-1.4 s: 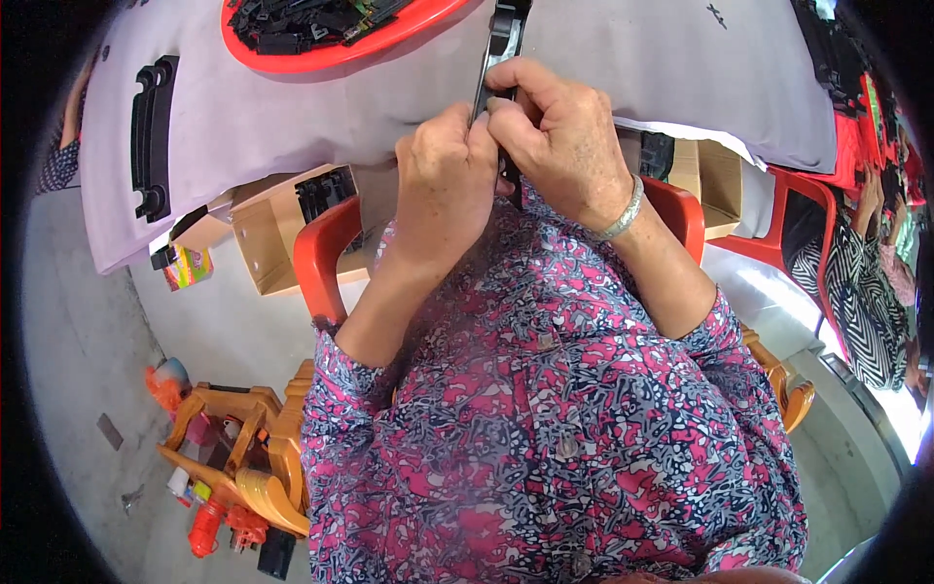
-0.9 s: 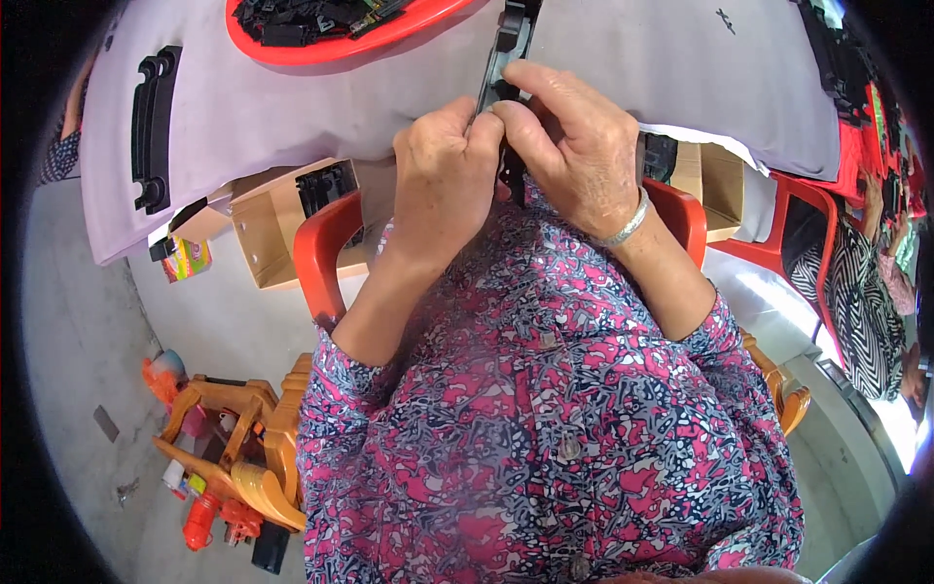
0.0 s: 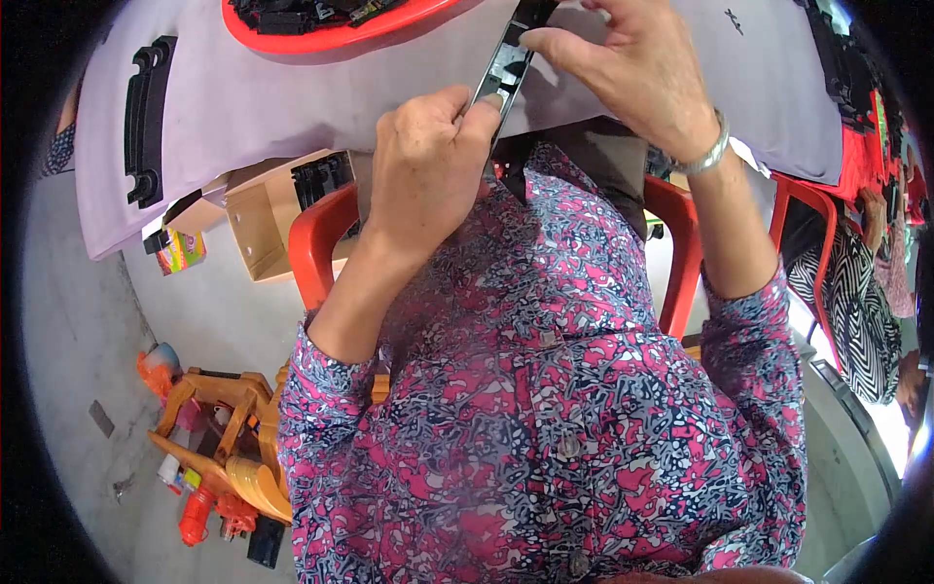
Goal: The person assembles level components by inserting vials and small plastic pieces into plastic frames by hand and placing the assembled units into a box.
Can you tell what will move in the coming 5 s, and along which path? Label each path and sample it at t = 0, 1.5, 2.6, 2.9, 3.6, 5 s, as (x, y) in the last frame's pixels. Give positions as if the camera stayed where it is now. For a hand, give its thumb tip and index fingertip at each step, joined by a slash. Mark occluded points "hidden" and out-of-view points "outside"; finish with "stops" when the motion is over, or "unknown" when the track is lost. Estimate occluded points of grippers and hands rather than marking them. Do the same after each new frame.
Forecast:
left hand: (490, 99)/(470, 146) (489, 90)/(455, 125) (496, 85)/(464, 119) (496, 91)/(462, 123) (494, 82)/(458, 126) (492, 80)/(463, 125)
right hand: (560, 23)/outside (529, 59)/(554, 38) (530, 54)/(534, 56) (531, 58)/(535, 60) (525, 59)/(531, 58) (513, 59)/(524, 63)

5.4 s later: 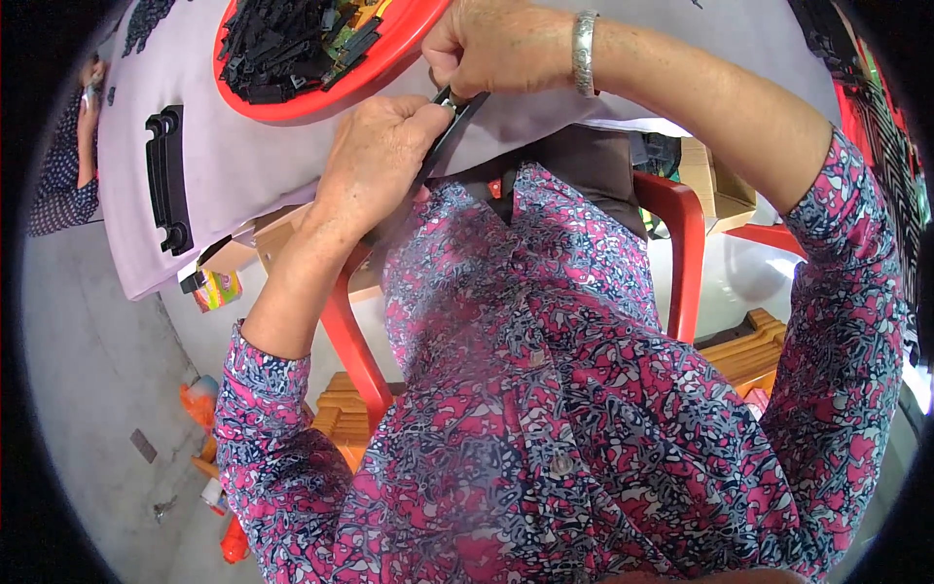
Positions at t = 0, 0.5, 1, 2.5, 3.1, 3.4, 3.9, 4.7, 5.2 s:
long black plastic level frame: (454, 109) (454, 112) (439, 126) (421, 106) (416, 108) (416, 109) (419, 116) stops
left hand: (442, 109)/(433, 154) (440, 110)/(430, 151) (415, 162)/(430, 150) (386, 120)/(410, 108) (388, 117)/(404, 125) (389, 117)/(409, 119) (397, 117)/(426, 115) (396, 132)/(424, 111) (405, 127)/(428, 120)
right hand: (452, 78)/(464, 84) (451, 79)/(460, 85) (463, 74)/(476, 76) (444, 73)/(467, 68) (434, 86)/(465, 74) (436, 88)/(467, 72) (424, 90)/(452, 84) (425, 63)/(446, 57) (431, 97)/(455, 89)

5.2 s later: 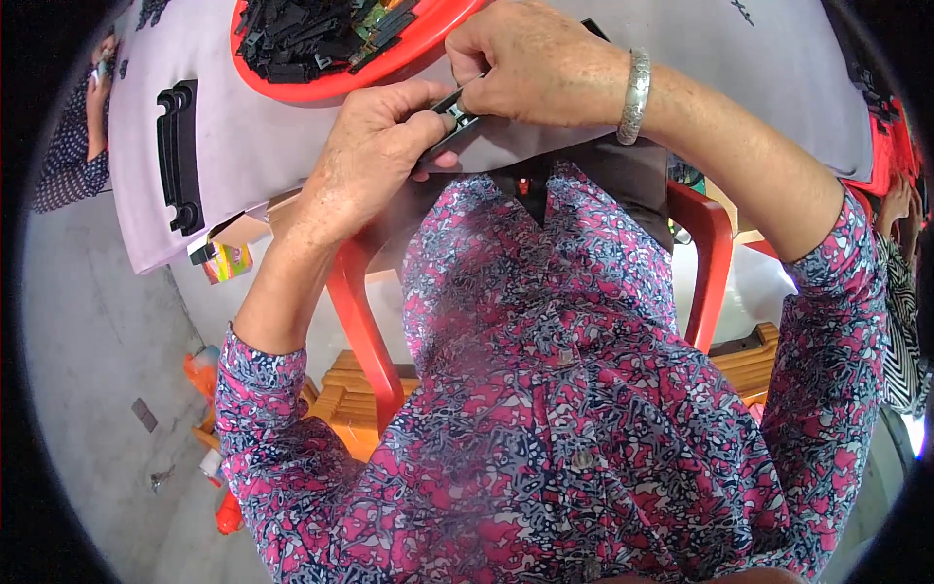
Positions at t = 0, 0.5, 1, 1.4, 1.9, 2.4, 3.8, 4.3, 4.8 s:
long black plastic level frame: (461, 114) (477, 103) (500, 97) (503, 96) (500, 97) (495, 98) (514, 127) (509, 127) (502, 102)
left hand: (445, 117)/(466, 112) (447, 116)/(468, 103) (455, 116)/(471, 111) (457, 109)/(475, 110) (458, 107)/(477, 113) (454, 105)/(478, 115) (468, 147)/(485, 127) (465, 147)/(481, 121) (462, 120)/(481, 104)
right hand: (474, 90)/(498, 83) (503, 68)/(518, 61) (543, 70)/(543, 69) (541, 68)/(541, 72) (538, 68)/(540, 72) (535, 67)/(541, 70) (554, 100)/(544, 93) (553, 96)/(550, 93) (542, 75)/(541, 75)

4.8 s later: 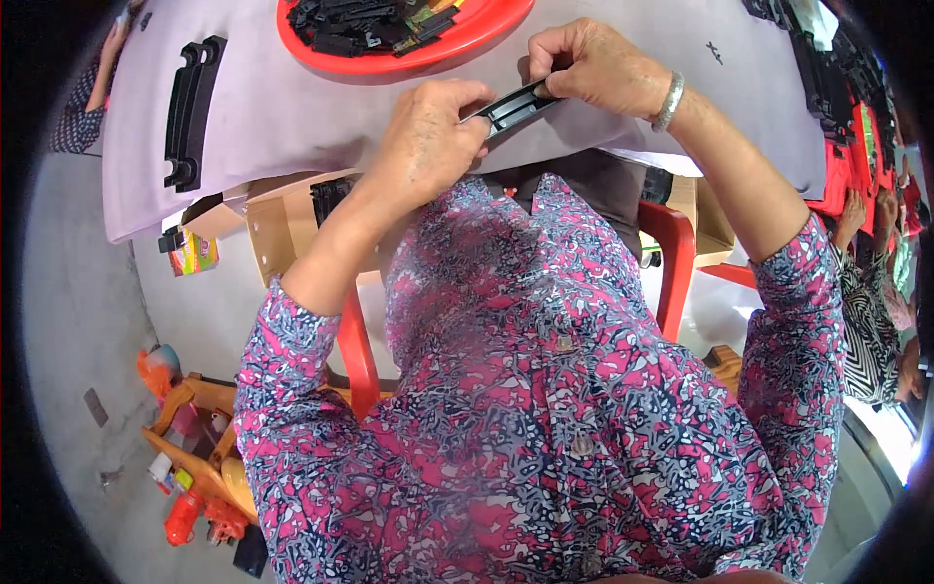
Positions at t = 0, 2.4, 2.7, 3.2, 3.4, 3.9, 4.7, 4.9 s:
long black plastic level frame: (512, 108) (339, 206) (362, 201) hidden hidden hidden hidden hidden
left hand: (477, 118)/(492, 107) (348, 212)/(345, 214) (369, 204)/(371, 210) (418, 205)/(400, 200) (396, 225)/(384, 213) (286, 240)/(282, 233) (305, 70)/(284, 15) (485, 45)/outside
right hand: (549, 89)/(549, 89) (453, 181)/(441, 165) (456, 184)/(447, 172) (505, 162)/(499, 150) (565, 53)/(552, 39) unknown

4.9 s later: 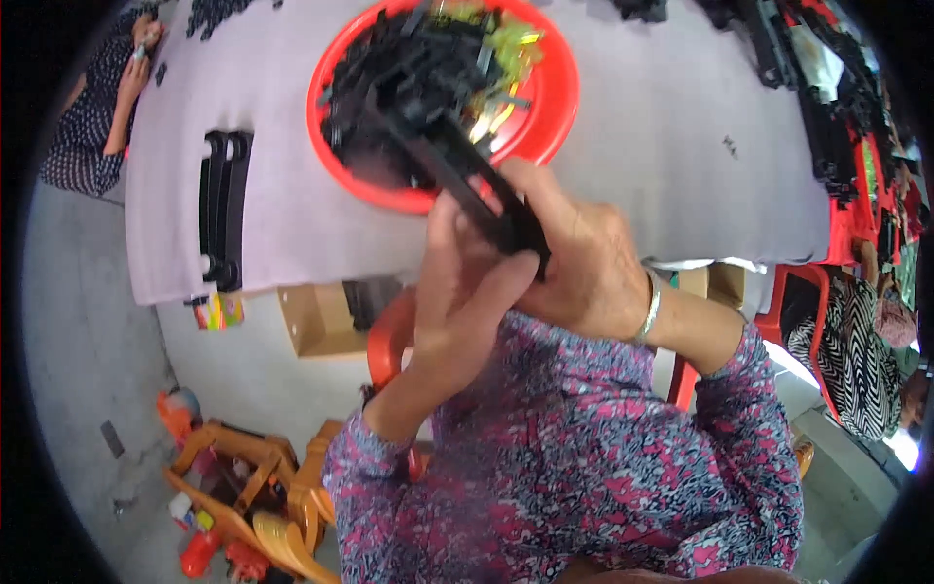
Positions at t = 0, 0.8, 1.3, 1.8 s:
long black plastic level frame: (455, 164) (415, 207) (414, 233) (455, 247)
left hand: (515, 257)/(475, 173) (474, 256)/(446, 192) (470, 279)/(442, 206) (482, 287)/(453, 218)
right hand: (504, 257)/(505, 185) (505, 275)/(511, 197) (551, 105)/(544, 95) (458, 116)/(462, 113)

